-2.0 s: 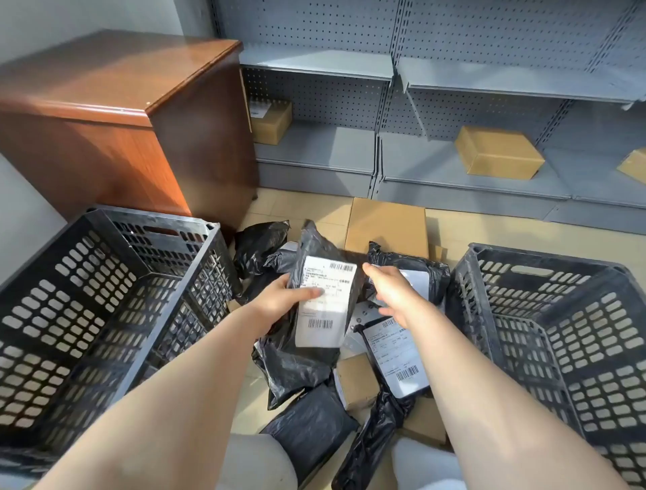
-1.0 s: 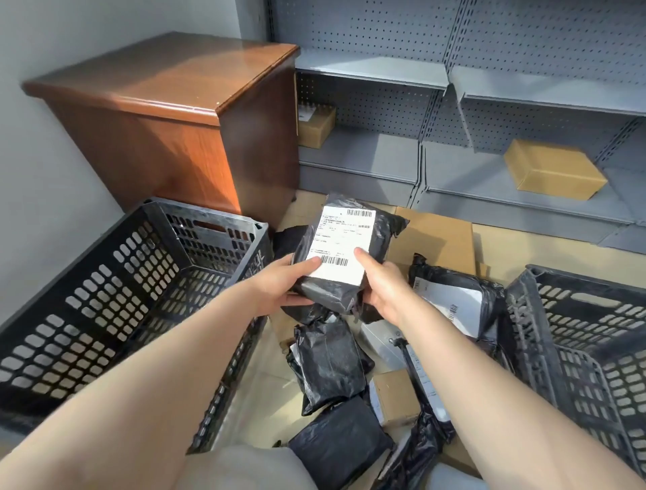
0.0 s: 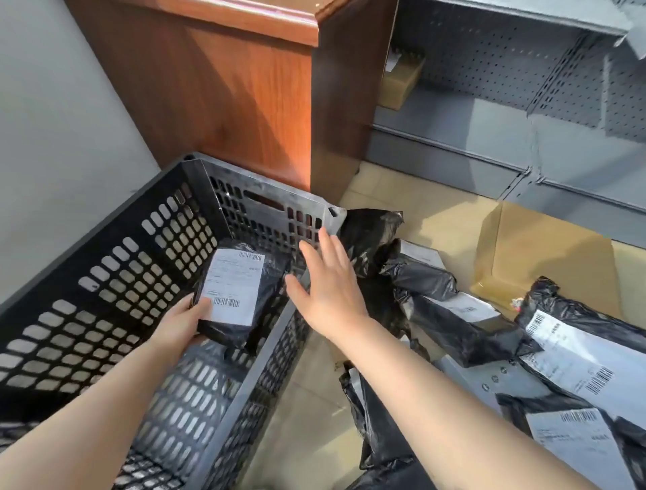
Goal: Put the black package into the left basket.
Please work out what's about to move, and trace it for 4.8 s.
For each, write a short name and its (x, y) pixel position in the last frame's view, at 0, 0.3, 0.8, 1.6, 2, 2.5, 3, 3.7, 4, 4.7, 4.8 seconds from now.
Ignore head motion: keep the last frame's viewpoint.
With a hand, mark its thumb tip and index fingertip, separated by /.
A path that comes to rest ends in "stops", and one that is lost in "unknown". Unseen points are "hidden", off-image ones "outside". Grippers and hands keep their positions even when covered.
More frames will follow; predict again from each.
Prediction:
black package with white label: (240, 293) (260, 294) (273, 299) stops
black package with white label: (382, 424) (382, 424) (382, 424) (382, 424) (382, 424) (382, 424) (382, 424) (413, 408) (412, 392) (415, 352) (429, 329)
left hand: (208, 300)/(216, 298) (237, 299)/(244, 298) (257, 310)/(260, 304) (260, 274)/(246, 260) (306, 226)/(297, 202) (414, 297)/(401, 261) (372, 365)/(366, 335) (389, 366)/(386, 367) (380, 344)/(383, 354) (379, 311)/(372, 299) (394, 306)/(382, 294)
right hand: (290, 270)/(304, 236) (295, 272)/(301, 241) (300, 272)/(302, 244) (304, 272)/(312, 239) (395, 286)/(398, 261) (479, 322)/(480, 291) (457, 342)/(456, 318) (455, 370)/(437, 352) (442, 383)/(439, 353) (441, 344)/(437, 347) (445, 328)/(448, 335)

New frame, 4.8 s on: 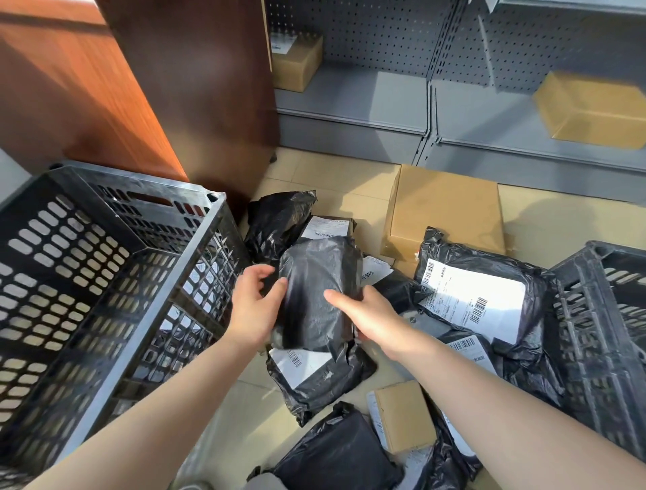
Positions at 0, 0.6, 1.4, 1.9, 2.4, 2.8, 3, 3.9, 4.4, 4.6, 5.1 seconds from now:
black package with white label: (316, 293) (302, 283) (309, 280) (289, 215) (57, 204) (65, 293) (88, 293) (128, 278) (122, 275) (121, 280) (121, 280)
left hand: (282, 278)/(273, 269) (307, 289)/(297, 278) (272, 279)/(289, 288) (256, 234)/(273, 235) (29, 233)/(50, 228) (45, 313)/(58, 313) (69, 308)/(82, 313) (118, 288)/(126, 294) (96, 286)/(108, 290) (78, 278)/(91, 287) (182, 214)/(191, 210)
right hand: (325, 289)/(339, 296) (322, 288)/(310, 287) (340, 275)/(336, 276) (300, 234)/(299, 229) (169, 222)/(205, 216) (162, 254)/(169, 234) (161, 254)/(170, 233) (178, 253)/(184, 229) (165, 258)/(177, 227) (172, 260)/(194, 226) (305, 249)/(325, 221)

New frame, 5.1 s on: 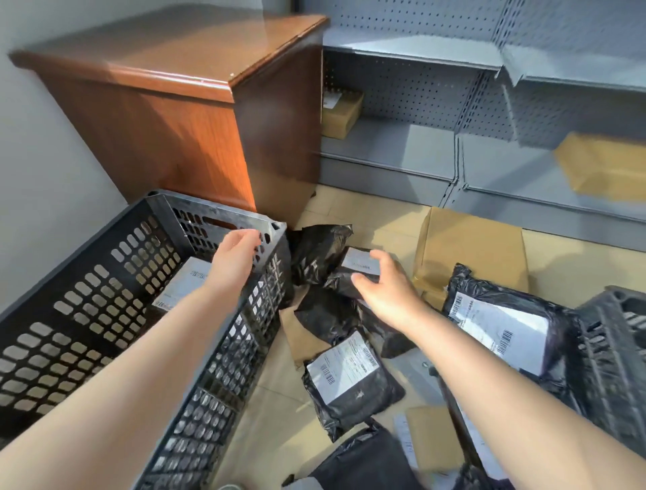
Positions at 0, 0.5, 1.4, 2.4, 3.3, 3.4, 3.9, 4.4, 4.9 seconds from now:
black package with white label: (482, 434) (482, 434) (498, 411) (424, 358) (316, 257) (297, 252) (196, 241) (185, 331) (183, 370)
left hand: (261, 238)/(266, 235) (360, 320)/(351, 314) (399, 380)/(390, 367) (416, 364)/(396, 346) (298, 261)/(297, 251) (270, 253)/(274, 245) (170, 246)/(177, 246) (166, 330)/(168, 332) (163, 381)/(164, 378)
right hand: (357, 273)/(372, 252) (433, 319)/(440, 315) (455, 343)/(458, 346) (439, 297)/(441, 302) (325, 265)/(346, 268) (307, 260)/(326, 261) (253, 258)/(260, 245) (224, 296)/(241, 269) (226, 295)/(243, 266)

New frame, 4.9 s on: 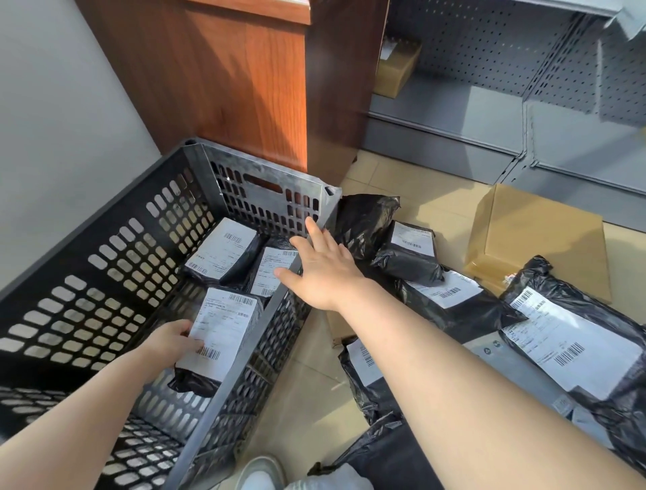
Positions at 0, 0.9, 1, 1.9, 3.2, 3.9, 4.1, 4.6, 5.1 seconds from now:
black package with white label: (217, 336) (234, 341) (234, 342) (228, 340) stops
black package with white label: (454, 303) (454, 303) (454, 303) (454, 303) (463, 312) (441, 329) (440, 333) (447, 341) (451, 317)
left hand: (198, 347)/(199, 344) (229, 348)/(227, 344) (232, 348)/(225, 338) (263, 246)/(261, 240) (426, 312)/(414, 307) (423, 315)/(413, 325) (427, 321)/(415, 329) (433, 356)/(430, 351) (451, 315)/(435, 314)
right hand: (277, 266)/(293, 234) (274, 266)/(292, 233) (276, 267)/(293, 233) (363, 267)/(376, 222) (494, 306)/(494, 313) (468, 321)/(468, 330) (466, 338)/(460, 339) (463, 325)/(452, 334) (468, 289)/(459, 295)

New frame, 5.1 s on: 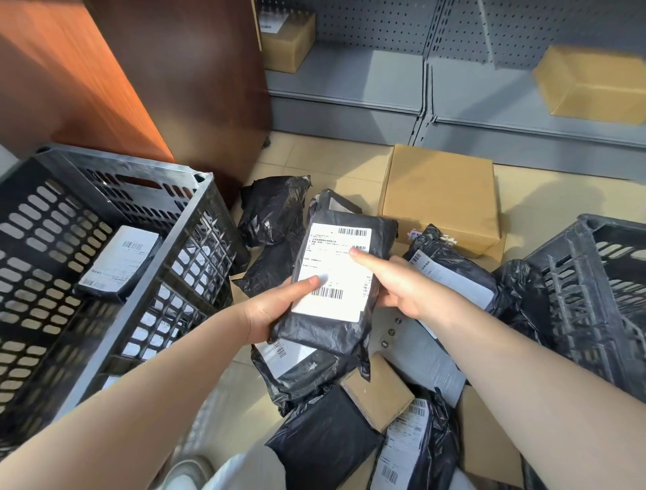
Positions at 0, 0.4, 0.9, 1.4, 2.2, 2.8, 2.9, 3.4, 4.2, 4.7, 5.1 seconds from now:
black package with white label: (333, 283) (286, 257) (165, 218) (37, 261) (68, 351) (76, 362) (83, 359) (87, 353) (81, 340) stops
left hand: (326, 281)/(326, 283) (268, 260)/(273, 249) (126, 217)/(149, 212) outside/(4, 257) (34, 354)/(32, 345) (49, 365)/(45, 356) (54, 359)/(53, 353) (41, 355)/(22, 367) (59, 357)/(70, 372) (34, 273)/(46, 283) (153, 198)/(157, 180)
right hand: (346, 252)/(347, 260) (317, 229)/(320, 241) (228, 216)/(242, 223) (134, 262)/(153, 222) (130, 286)/(144, 268) (129, 285)/(142, 268) (129, 285)/(141, 270) (130, 284)/(140, 269) (121, 284)/(140, 262) (122, 269)/(146, 236) (249, 238)/(266, 211)

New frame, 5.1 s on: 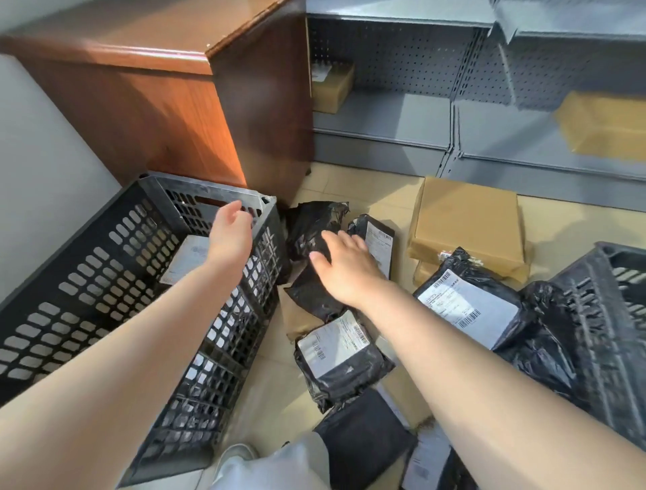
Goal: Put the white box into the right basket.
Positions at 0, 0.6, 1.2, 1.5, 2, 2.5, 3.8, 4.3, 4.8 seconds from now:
white box with shipping label: (434, 350) (434, 350) (434, 350) (427, 342) (427, 345) (428, 324) (406, 263) (464, 252) outside
left hand: (243, 215)/(243, 202) (355, 333)/(355, 327) (375, 338)/(368, 327) (388, 342)/(381, 327) (387, 344)/(391, 338) (370, 328)/(372, 332) (366, 276)/(359, 277) (414, 264)/(390, 236) (568, 291)/(550, 270)
right hand: (315, 249)/(325, 228) (406, 335)/(414, 310) (425, 313)/(427, 304) (412, 363)/(425, 311) (409, 361)/(423, 307) (408, 324)/(436, 280) (445, 261)/(434, 266) (491, 260)/(486, 260) outside

